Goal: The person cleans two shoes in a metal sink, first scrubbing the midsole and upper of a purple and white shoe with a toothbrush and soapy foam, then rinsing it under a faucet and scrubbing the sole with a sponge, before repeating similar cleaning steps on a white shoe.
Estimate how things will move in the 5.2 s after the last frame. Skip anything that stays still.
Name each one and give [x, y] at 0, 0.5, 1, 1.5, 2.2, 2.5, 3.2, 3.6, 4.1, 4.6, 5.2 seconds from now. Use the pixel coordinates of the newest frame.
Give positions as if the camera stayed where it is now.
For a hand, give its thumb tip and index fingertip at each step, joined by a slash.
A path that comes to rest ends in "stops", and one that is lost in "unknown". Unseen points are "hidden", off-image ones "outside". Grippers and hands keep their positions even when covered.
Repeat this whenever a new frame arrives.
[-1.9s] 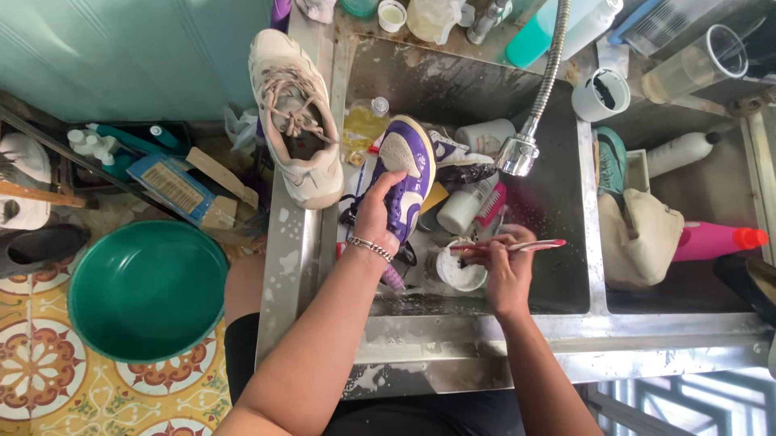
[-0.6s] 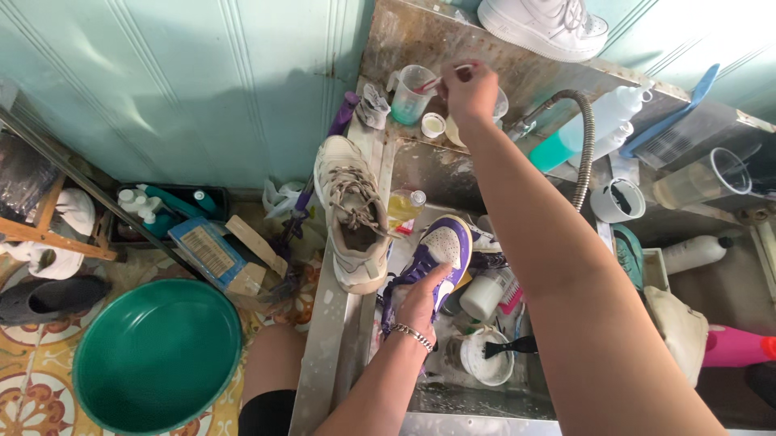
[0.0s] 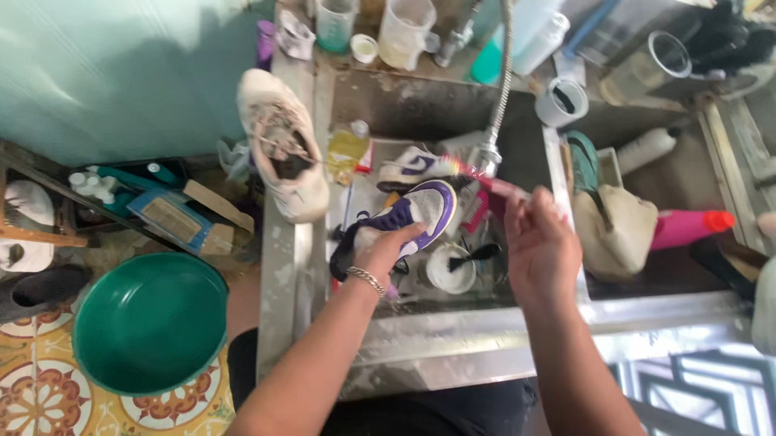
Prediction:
purple and white sneaker: [403, 223] [410, 297] [408, 305] stops
red toothbrush: [495, 184] [505, 311] [499, 334] [487, 324] [492, 317] [482, 298] [476, 302] [462, 322] [488, 307] [480, 327] [484, 330]
left hand: [438, 230]/[414, 243] [445, 320]/[425, 321] [451, 326]/[422, 326] [439, 324]/[414, 325] [446, 326]/[412, 330] [447, 327]/[403, 314] [446, 327]/[403, 316] [447, 328]/[404, 316] [440, 326]/[410, 329] [440, 332]/[408, 337] [448, 332]/[408, 335]
right hand: [542, 195]/[539, 199] [531, 321]/[539, 326] [510, 344]/[497, 322] [489, 329]/[486, 319] [497, 321]/[499, 324] [490, 291]/[495, 300] [483, 289]/[491, 301] [468, 309]/[477, 323] [494, 313]/[499, 311] [488, 333]/[489, 337] [491, 333]/[495, 342]

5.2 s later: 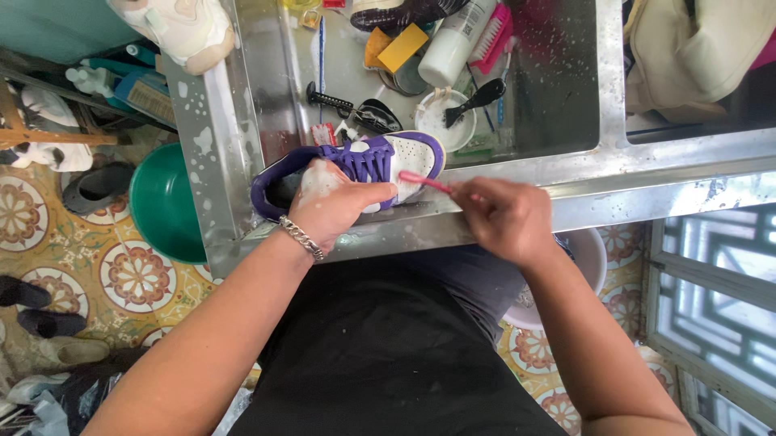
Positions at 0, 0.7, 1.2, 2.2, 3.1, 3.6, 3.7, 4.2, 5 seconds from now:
red toothbrush: [449, 189] [448, 185] [429, 194] [418, 176] [415, 208] [440, 188] [457, 175] [429, 148] [436, 129]
left hand: [402, 194]/[363, 200] [400, 192]/[366, 202] [402, 189]/[368, 199] [390, 187]/[370, 194] [391, 185]/[369, 196] [396, 190]/[370, 194] [398, 188]/[368, 189] [401, 197]/[337, 210] [396, 198]/[364, 203]
right hand: [458, 192]/[461, 202] [458, 188]/[456, 197] [443, 206]/[436, 211] [426, 190]/[429, 199] [425, 232]/[423, 214] [460, 209]/[441, 185] [481, 174]/[466, 172] [430, 146]/[443, 159] [439, 127]/[448, 129]

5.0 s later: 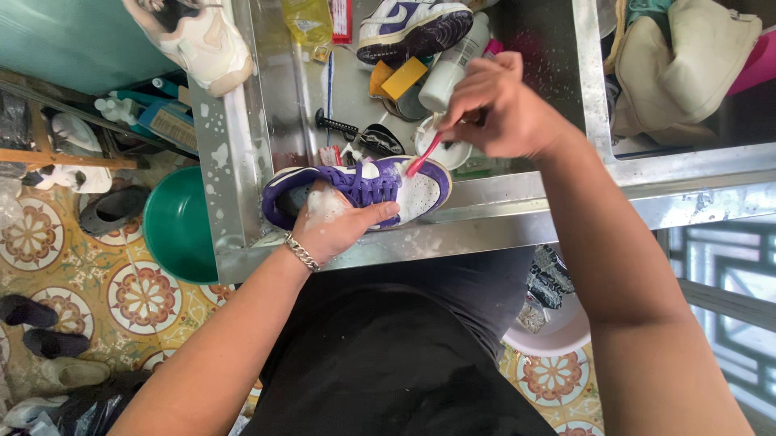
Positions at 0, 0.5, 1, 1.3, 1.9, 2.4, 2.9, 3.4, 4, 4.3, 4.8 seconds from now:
purple and white sneaker: [360, 189] [361, 188] [359, 188] [371, 183] [383, 183] [383, 186] [384, 180] [380, 181] [383, 179] [385, 189] [384, 188]
red toothbrush: [434, 143] [424, 163] [436, 150] [454, 165] [449, 191] [463, 192] [453, 182] [443, 208] [448, 193] [457, 174] [451, 156]
left hand: [398, 208]/[368, 213] [400, 208]/[369, 184] [394, 206]/[383, 198] [403, 200]/[400, 193] [413, 186]/[402, 189] [410, 197]/[401, 194] [416, 192]/[402, 195] [424, 179]/[407, 193] [410, 168]/[401, 190] [413, 171]/[405, 192] [397, 169]/[406, 174]
right hand: [437, 142]/[445, 143] [427, 163]/[434, 171] [441, 146]/[447, 147] [458, 178]/[463, 183] [460, 198]/[458, 202] [465, 203]/[457, 204] [455, 195]/[451, 202] [449, 220]/[446, 229] [439, 190]/[440, 189] [460, 174]/[458, 182] [447, 156]/[454, 163]

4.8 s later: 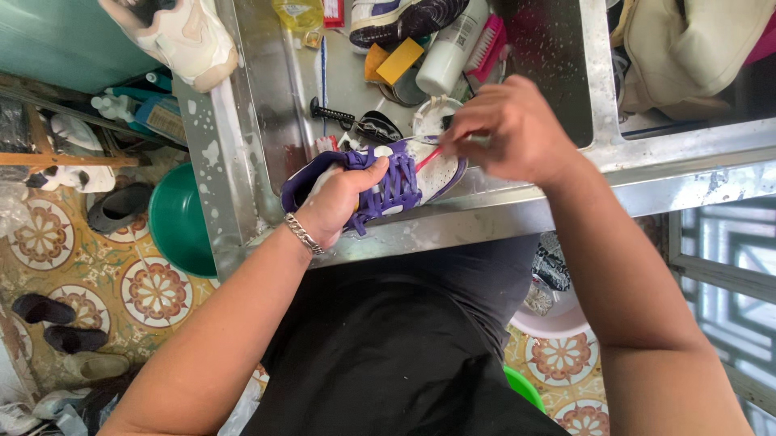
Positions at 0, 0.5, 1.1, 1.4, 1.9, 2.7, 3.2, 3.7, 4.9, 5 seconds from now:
purple and white sneaker: [376, 180] [376, 177] [372, 178] [371, 165] [376, 176] [385, 166] [336, 68] [341, 86] [341, 126] [336, 128]
red toothbrush: [444, 145] [456, 195] [467, 182] [424, 193] [400, 211] [462, 169] [509, 170] [449, 158] [411, 153] [401, 163]
left hand: [387, 161]/[399, 164] [405, 164]/[402, 174] [363, 133]/[389, 160] [348, 128]/[392, 145] [286, 138]/[383, 154] [418, 201]/[413, 176] [306, 72]/[332, 64] [299, 78]/[329, 83] [289, 103]/[332, 108] [283, 102]/[327, 108]
right hand: [440, 145]/[447, 153] [447, 198]/[453, 202] [478, 188]/[478, 198] [426, 199]/[431, 203] [408, 221]/[411, 225] [470, 178]/[471, 172] [506, 184]/[505, 182] [452, 170]/[454, 163] [418, 157]/[416, 167] [404, 176]/[403, 183]

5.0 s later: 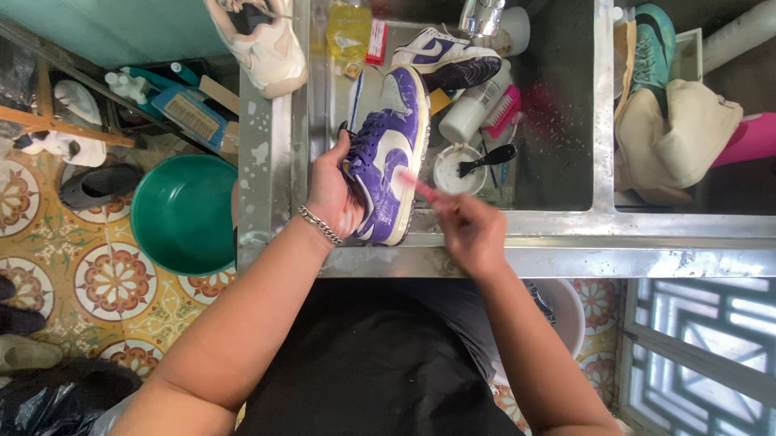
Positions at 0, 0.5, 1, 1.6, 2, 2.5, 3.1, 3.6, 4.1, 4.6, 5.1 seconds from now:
purple and white sneaker: [388, 155] [403, 159] [421, 162] [417, 160] [423, 154] [415, 187] [416, 190] [424, 186] stops
red toothbrush: [435, 196] [435, 200] [429, 224] [414, 232] [522, 180] [458, 210] [452, 207] [403, 230] [415, 192] [374, 212] [389, 196]
left hand: [348, 123]/[383, 137] [362, 114]/[403, 142] [385, 104]/[422, 133] [380, 107]/[419, 133] [450, 183]/[443, 181] [455, 221]/[440, 212] [450, 238]/[434, 231] [441, 242]/[433, 234] [457, 230]/[444, 225] [435, 229]/[433, 213] [429, 225]/[439, 205]
right hand: [435, 208]/[434, 214] [440, 206]/[436, 211] [439, 227]/[438, 235] [426, 235]/[421, 242] [526, 193]/[525, 189] [465, 217]/[464, 226] [455, 213]/[458, 224] [417, 237]/[412, 245] [431, 205]/[424, 212] [389, 218]/[387, 228] [406, 211]/[399, 215]

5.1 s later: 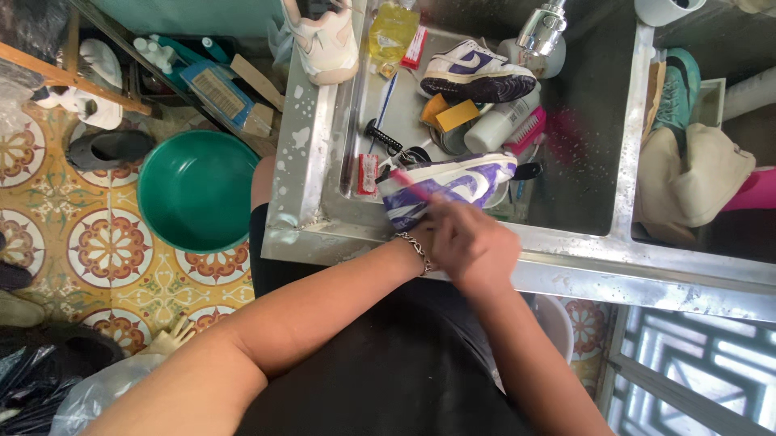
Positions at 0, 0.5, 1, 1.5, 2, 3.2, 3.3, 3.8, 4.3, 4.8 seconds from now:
purple and white sneaker: [446, 188] [442, 183] [449, 209] [461, 209] [449, 209] [446, 213] [448, 210] [440, 204] [447, 202] [435, 216]
red toothbrush: [427, 196] [525, 208] [509, 206] [501, 218] [499, 226] [517, 215] [498, 228] [502, 222] [482, 234] [525, 243]
left hand: [448, 231]/[460, 213] [477, 222]/[453, 226] [469, 200]/[463, 209] [470, 174]/[475, 198] [434, 159]/[469, 188] [443, 162]/[471, 193] [446, 160]/[471, 188] [436, 154]/[443, 179] [447, 153]/[465, 183] [455, 240]/[444, 221]
right hand: [443, 213]/[434, 216] [528, 225]/[529, 225] [512, 215]/[514, 219] [506, 220]/[507, 229] [493, 226]/[497, 234] [521, 217]/[523, 227] [494, 228]/[496, 236] [503, 233]/[507, 240] [481, 252]/[482, 254] [534, 252]/[528, 259]

